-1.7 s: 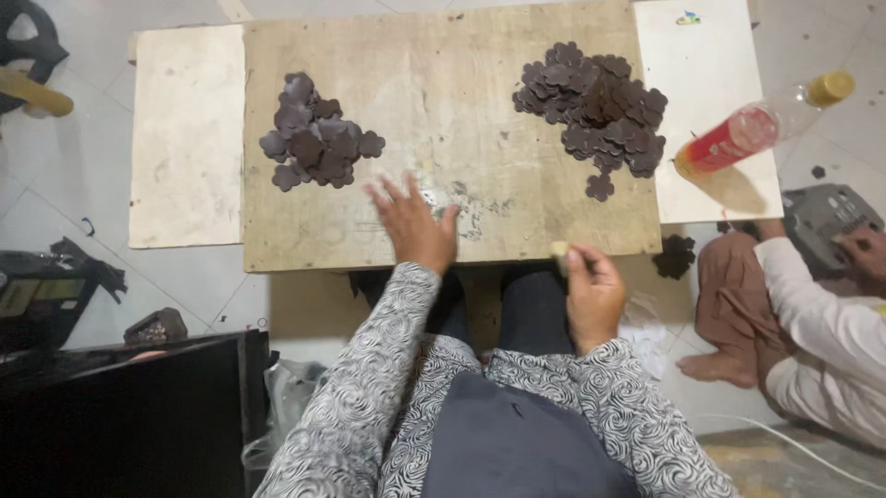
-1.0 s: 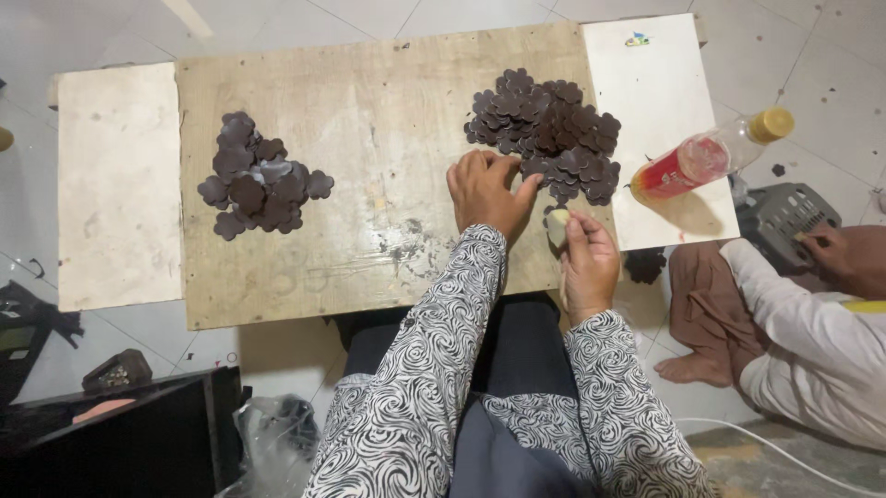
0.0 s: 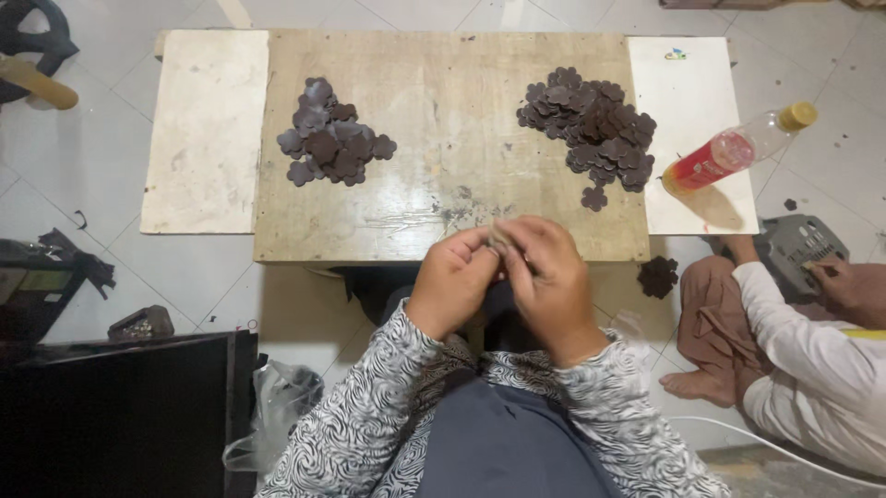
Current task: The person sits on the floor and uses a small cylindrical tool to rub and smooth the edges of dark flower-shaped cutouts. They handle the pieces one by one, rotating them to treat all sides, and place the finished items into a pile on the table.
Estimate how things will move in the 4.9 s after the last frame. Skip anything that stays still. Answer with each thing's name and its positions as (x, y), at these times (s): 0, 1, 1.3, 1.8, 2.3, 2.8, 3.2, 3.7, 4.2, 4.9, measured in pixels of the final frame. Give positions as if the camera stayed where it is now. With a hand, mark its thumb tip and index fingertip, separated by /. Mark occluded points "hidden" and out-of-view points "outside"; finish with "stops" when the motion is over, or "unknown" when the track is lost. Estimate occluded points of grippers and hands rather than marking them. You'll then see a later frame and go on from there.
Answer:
small pale yellow rubbing tool: (498, 241) (518, 227) (518, 228) (491, 243) (540, 227) (497, 268) (504, 250) (513, 226) (485, 246) (506, 245)
dark brown flower cutout: (496, 249) (494, 246) (489, 236) (499, 230) (498, 241) (493, 232) (494, 242) (495, 253) (486, 235) (491, 243)
left hand: (498, 247)/(518, 235) (485, 254)/(504, 236) (478, 249)/(496, 232) (488, 244)/(506, 230) (486, 254)/(502, 241) (488, 239)/(498, 225) (497, 249)/(513, 236) (486, 258)/(501, 241) (471, 236)/(495, 231) (472, 245)/(494, 239)
right hand: (508, 249)/(508, 228) (523, 238)/(518, 222) (524, 242)/(519, 226) (509, 246)/(508, 232) (541, 229)/(542, 217) (503, 257)/(497, 247) (505, 246)/(495, 227) (525, 232)/(520, 218) (502, 264)/(496, 246) (500, 252)/(505, 237)

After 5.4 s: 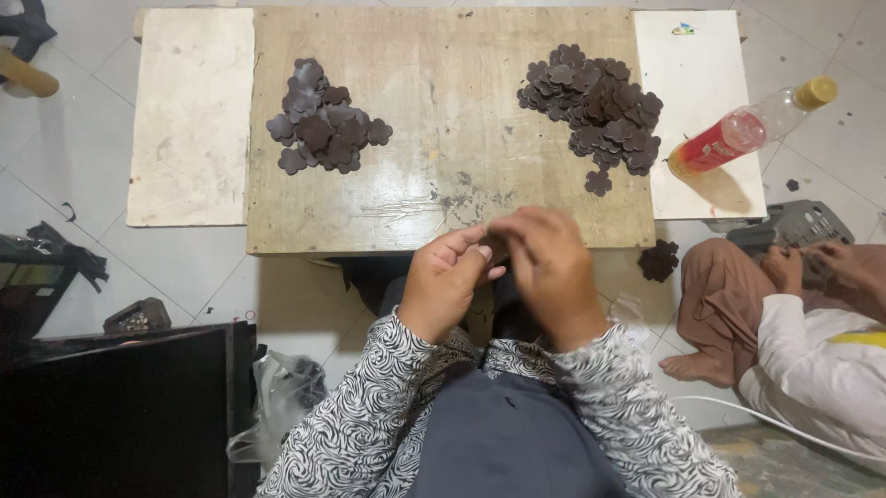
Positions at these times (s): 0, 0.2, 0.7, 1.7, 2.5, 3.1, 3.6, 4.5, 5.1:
small pale yellow rubbing tool: (510, 226) (511, 223) (494, 231) (512, 223) (497, 230) (485, 235) (508, 223) (541, 271) (561, 286)
dark brown flower cutout: (496, 248) (495, 237) (485, 225) (490, 246) (494, 245) (488, 223) (480, 235) hidden hidden
left hand: (485, 249)/(501, 226) (483, 249)/(497, 226) (469, 238)/(480, 212) (483, 246)/(486, 225) (489, 252)/(499, 235) (474, 234)/(492, 213) (464, 246)/(469, 222) (478, 198)/(449, 162) (605, 153)/(598, 136)
right hand: (510, 231)/(504, 217) (526, 229)/(522, 216) (507, 243)/(503, 227) (522, 238)/(528, 217) (504, 231)/(503, 215) (496, 255)/(493, 239) (515, 227)/(512, 218) (559, 266)/(550, 259) (580, 279)/(571, 277)

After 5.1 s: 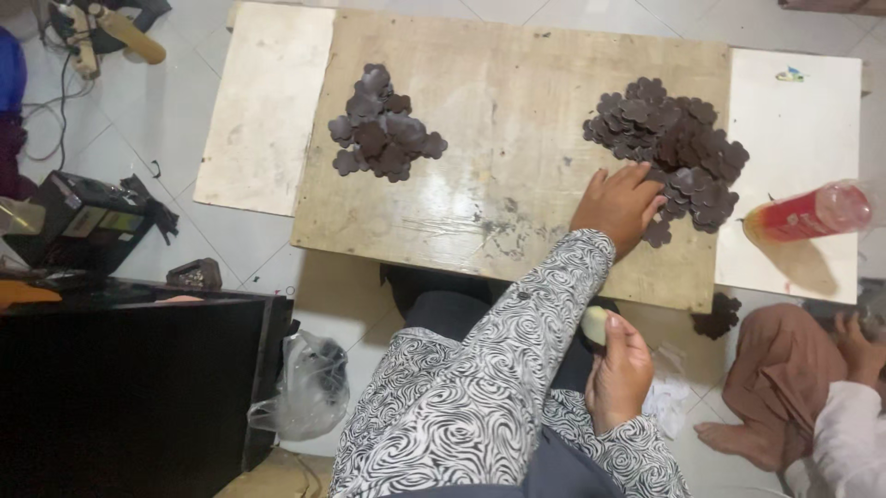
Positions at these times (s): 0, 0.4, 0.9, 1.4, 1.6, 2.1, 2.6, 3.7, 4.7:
small pale yellow rubbing tool: (595, 325) (596, 320) (592, 314) (585, 274) (581, 274) (572, 272) (561, 270) (551, 275) (581, 285)
dark brown flower cutout: hidden (631, 185) (561, 196) (541, 274) (542, 276) (545, 281) (535, 270) (525, 267) (526, 281)
left hand: (670, 196)/(666, 176) (635, 188)/(640, 163) (585, 209)/(573, 173) (530, 281)/(553, 270) (536, 292)/(561, 283) (531, 289)/(557, 270) (526, 284)/(552, 264) (513, 280)/(535, 264) (528, 289)/(537, 277)
right hand: (618, 322)/(608, 318) (618, 316)/(608, 310) (615, 312)/(603, 304) (606, 291)/(612, 277) (543, 292)/(536, 270) (568, 280)/(560, 259) (570, 287)/(573, 269) (564, 288)/(563, 275) (585, 287)/(591, 261)

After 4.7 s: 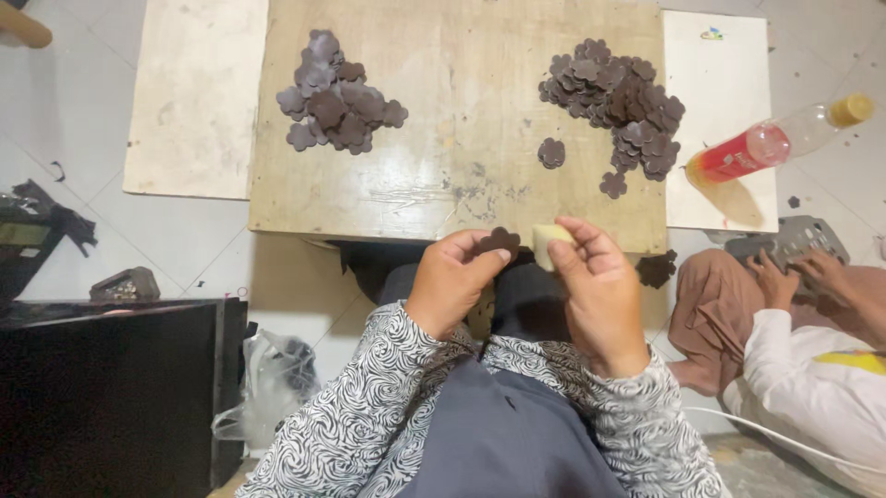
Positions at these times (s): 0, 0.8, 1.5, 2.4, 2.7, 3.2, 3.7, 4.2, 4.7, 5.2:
small pale yellow rubbing tool: (551, 243) (538, 233) (540, 233) (507, 248) (503, 249) (526, 233) (500, 252) (521, 240) (498, 253) (499, 255)
dark brown flower cutout: (498, 246) (501, 250) (499, 252) (496, 242) (500, 250) (508, 264) (503, 259) (497, 253) (492, 258) (494, 251)
left hand: (502, 254)/(509, 242) (499, 260)/(516, 249) (498, 261)/(514, 253) (488, 256)/(515, 238) (502, 265)/(524, 255) (497, 276)/(518, 261) (487, 264)/(497, 252) (487, 264)/(508, 243) (493, 272)/(516, 249) (490, 264)/(512, 249)
right hand: (556, 245)/(558, 220) (543, 242)/(542, 228) (540, 238)/(541, 224) (520, 262)/(516, 245) (517, 263)/(518, 248) (530, 244)/(530, 229) (508, 277)/(508, 262) (534, 255)/(535, 236) (525, 264)/(520, 247) (516, 262)/(512, 245)

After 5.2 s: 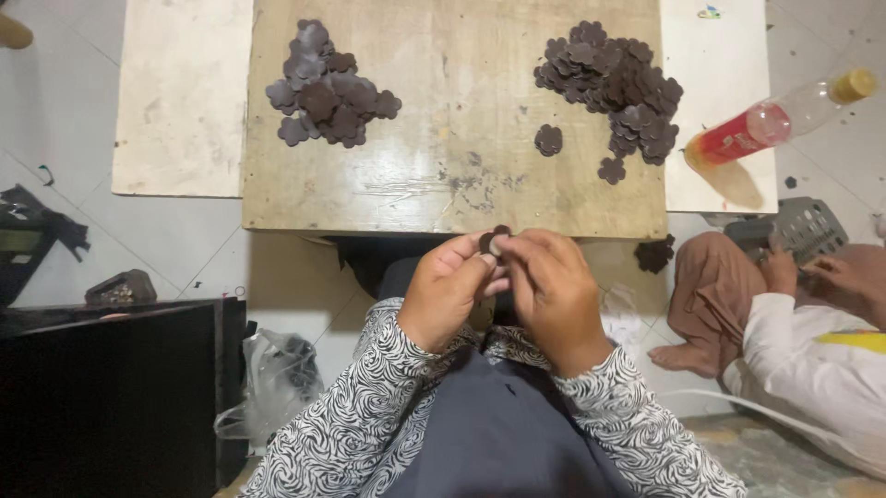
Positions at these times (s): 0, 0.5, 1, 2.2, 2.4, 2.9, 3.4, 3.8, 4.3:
small pale yellow rubbing tool: (498, 245) (530, 227) (510, 244) (514, 231) (515, 229) (483, 250) (502, 230) (506, 227) (519, 255)
dark brown flower cutout: (493, 241) (492, 241) (492, 251) (492, 251) (492, 251) (493, 235) (490, 245) (489, 247) (426, 189)
left hand: (489, 254)/(511, 238) (484, 255)/(503, 239) (504, 261)/(512, 247) (495, 264)/(517, 240) (480, 256)/(500, 241) (474, 235)/(500, 227) (487, 258)/(502, 232) (485, 258)/(501, 238) (422, 186)/(425, 179)
right hand: (516, 251)/(511, 234) (533, 239)/(532, 221) (525, 259)/(527, 239) (505, 260)/(498, 243) (531, 245)/(530, 225) (488, 279)/(486, 259) (515, 245)/(513, 229) (518, 238)/(516, 224) (530, 262)/(531, 251)

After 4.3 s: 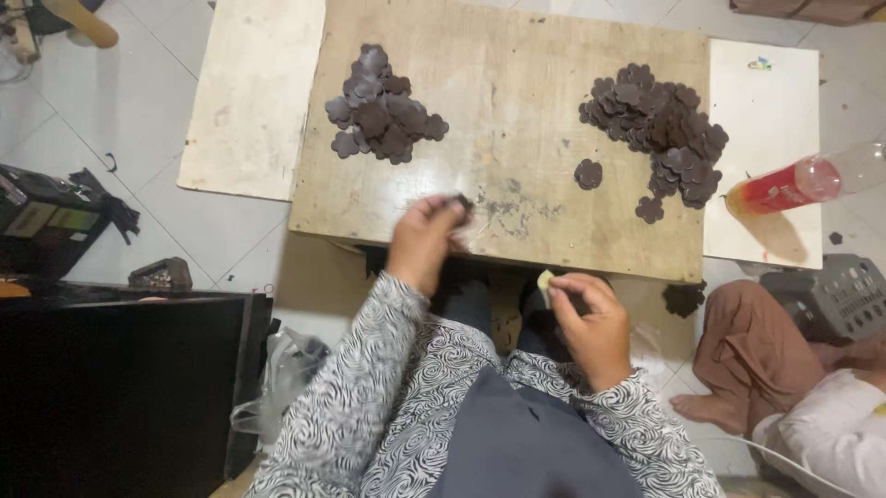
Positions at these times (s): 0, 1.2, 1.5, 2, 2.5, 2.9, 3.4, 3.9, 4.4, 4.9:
small pale yellow rubbing tool: (545, 284) (553, 277) (565, 274) (587, 207) (572, 212) (583, 220) (544, 234) (557, 239) (588, 229) (555, 245)
dark brown flower cutout: (588, 174) (575, 177) (559, 185) (533, 200) (557, 236) (558, 234) (555, 225) (546, 232) (539, 224) (545, 229)
left hand: (457, 206)/(460, 199) (580, 180)/(575, 146) (563, 180)/(557, 169) (525, 201)/(521, 195) (541, 239)/(556, 221) (539, 239)/(556, 224) (537, 237)/(557, 225) (528, 239)/(546, 231) (524, 236)/(540, 224) (534, 235)/(552, 226)
right hand: (556, 291)/(558, 280) (558, 269)/(559, 262) (573, 269)/(575, 261) (592, 214)/(592, 196) (582, 226)/(580, 206) (588, 240)/(585, 215) (560, 260)/(555, 236) (570, 251)/(569, 233) (591, 243)/(595, 228) (566, 263)/(565, 246)

